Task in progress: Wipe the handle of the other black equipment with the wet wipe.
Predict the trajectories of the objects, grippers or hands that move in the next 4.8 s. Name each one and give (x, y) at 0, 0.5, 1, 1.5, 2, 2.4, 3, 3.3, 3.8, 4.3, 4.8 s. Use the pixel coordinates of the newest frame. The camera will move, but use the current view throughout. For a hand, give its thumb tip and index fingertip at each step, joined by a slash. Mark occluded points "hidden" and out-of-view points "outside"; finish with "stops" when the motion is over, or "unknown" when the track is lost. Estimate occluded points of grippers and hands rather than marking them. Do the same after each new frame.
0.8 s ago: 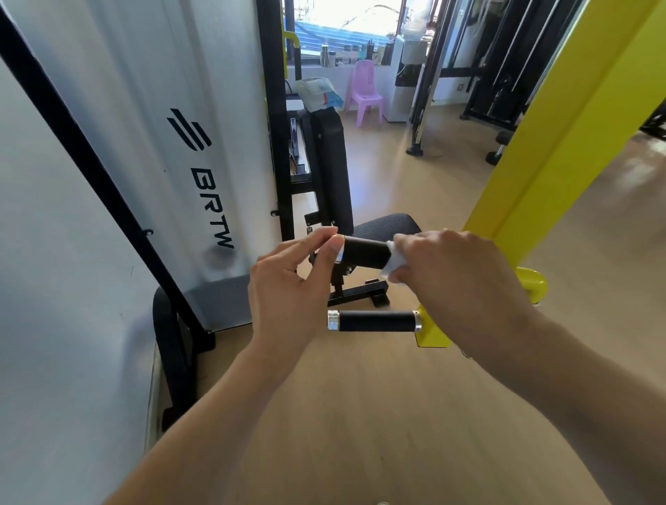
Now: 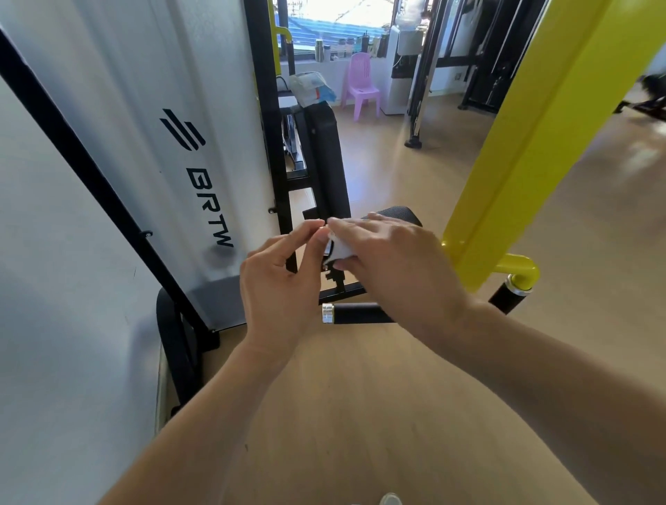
white wet wipe: (338, 249) (358, 320) (340, 315) (335, 322) (335, 314) (357, 314) (366, 315) (377, 312) (343, 310) (341, 315) (334, 310)
left hand: (325, 228)/(332, 213) (317, 263)/(321, 256) (330, 308)/(329, 297) (328, 307)/(331, 298) (325, 309)/(329, 297) (327, 304)/(327, 297) (331, 306)/(332, 299) (332, 304)/(332, 298) (329, 301)/(330, 294) stops
right hand: (338, 266)/(336, 231) (353, 319)/(361, 313) (341, 322)/(343, 293) (335, 332)/(331, 309) (333, 321)/(329, 303) (366, 318)/(368, 306) (366, 318)/(369, 307) (386, 310)/(381, 303) (350, 328)/(353, 311) (341, 311)/(334, 285) (339, 318)/(334, 302)

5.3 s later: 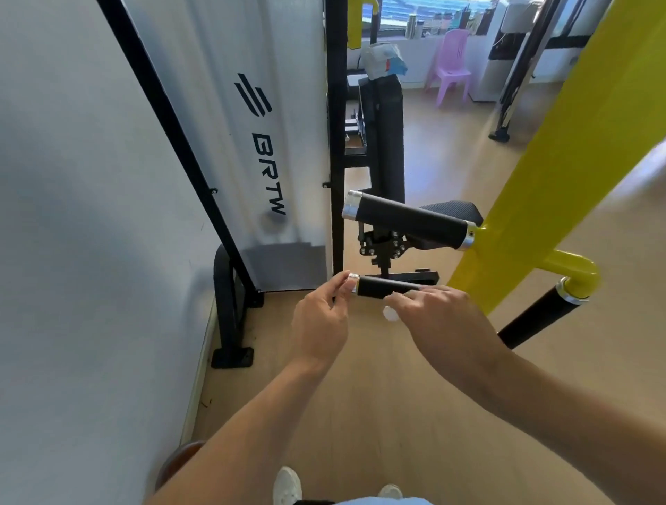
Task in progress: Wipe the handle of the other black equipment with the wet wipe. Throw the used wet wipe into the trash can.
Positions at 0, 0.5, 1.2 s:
white wet wipe: (391, 312) (274, 431) outside
left hand: (350, 279)/(351, 271) (246, 424)/(272, 427) outside
right hand: (403, 318)/(400, 311) (258, 425)/(270, 418) outside

